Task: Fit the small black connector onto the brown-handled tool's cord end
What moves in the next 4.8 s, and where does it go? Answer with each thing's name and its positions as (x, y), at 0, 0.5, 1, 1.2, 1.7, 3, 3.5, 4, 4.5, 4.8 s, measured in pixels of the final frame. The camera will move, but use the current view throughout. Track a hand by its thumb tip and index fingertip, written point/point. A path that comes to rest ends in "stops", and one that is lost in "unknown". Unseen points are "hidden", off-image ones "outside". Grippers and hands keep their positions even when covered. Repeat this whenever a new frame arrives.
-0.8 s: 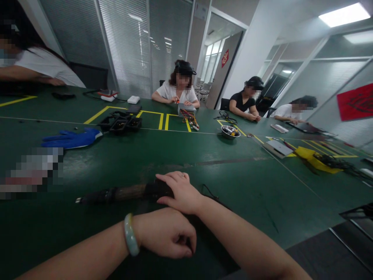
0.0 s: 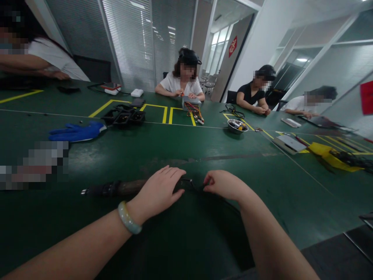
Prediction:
brown and black corded electric screwdriver: (135, 187) (135, 184) (133, 182) stops
small black cord connector: (201, 187) (203, 159) (184, 178) (185, 177) (184, 177) (181, 176) stops
left hand: (183, 190)/(188, 175) (179, 183)/(179, 178) (179, 181)/(178, 177) (179, 181)/(178, 176) (180, 181)/(179, 177) (178, 179)/(178, 176) stops
right hand: (207, 186)/(206, 185) (205, 157)/(201, 157) (189, 177)/(186, 178) (189, 177)/(186, 178) (189, 178)/(186, 178) (186, 178)/(184, 178) (187, 181)/(183, 182) (189, 179)/(188, 179) stops

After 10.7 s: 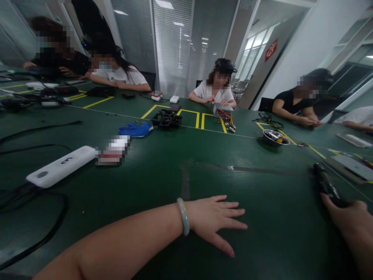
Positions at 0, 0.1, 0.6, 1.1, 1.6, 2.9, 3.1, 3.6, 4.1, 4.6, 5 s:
brown and black corded electric screwdriver: hidden (325, 188) (225, 164) (184, 183) (182, 178) (181, 175) stops
small black cord connector: hidden hidden hidden hidden (247, 198) (221, 190) (222, 189) (222, 187) stops

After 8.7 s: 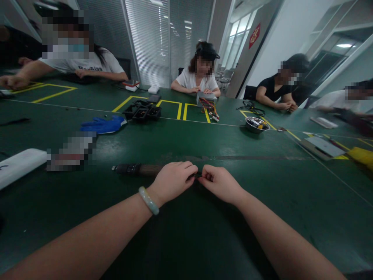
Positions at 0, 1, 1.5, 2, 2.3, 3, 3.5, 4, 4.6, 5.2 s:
left hand: (193, 178)/(194, 176) (195, 179)/(196, 173) (194, 178)/(195, 175) (194, 178)/(195, 175) (193, 177)/(195, 175) (196, 178)/(196, 174) (194, 178)/(197, 172) (187, 180)/(196, 165) (188, 180)/(196, 166) (193, 176)/(195, 173)
right hand: (201, 179)/(206, 182) (204, 177)/(207, 179) (203, 176)/(207, 179) (201, 179)/(205, 181) (201, 179)/(205, 180) (203, 176)/(207, 178) (203, 177)/(207, 178) (196, 180)/(198, 174) (197, 175)/(197, 171) (198, 174)/(197, 174)

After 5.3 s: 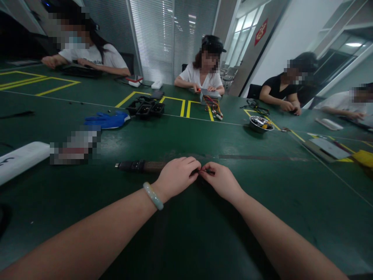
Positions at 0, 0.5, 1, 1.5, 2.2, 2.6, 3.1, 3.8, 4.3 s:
left hand: (197, 174)/(199, 171) (199, 175)/(199, 171) (199, 174)/(199, 172) (199, 174)/(199, 172) (198, 173)/(199, 171) (198, 174)/(199, 172) (197, 176)/(200, 170) (199, 205)/(205, 210) (198, 205)/(206, 213)

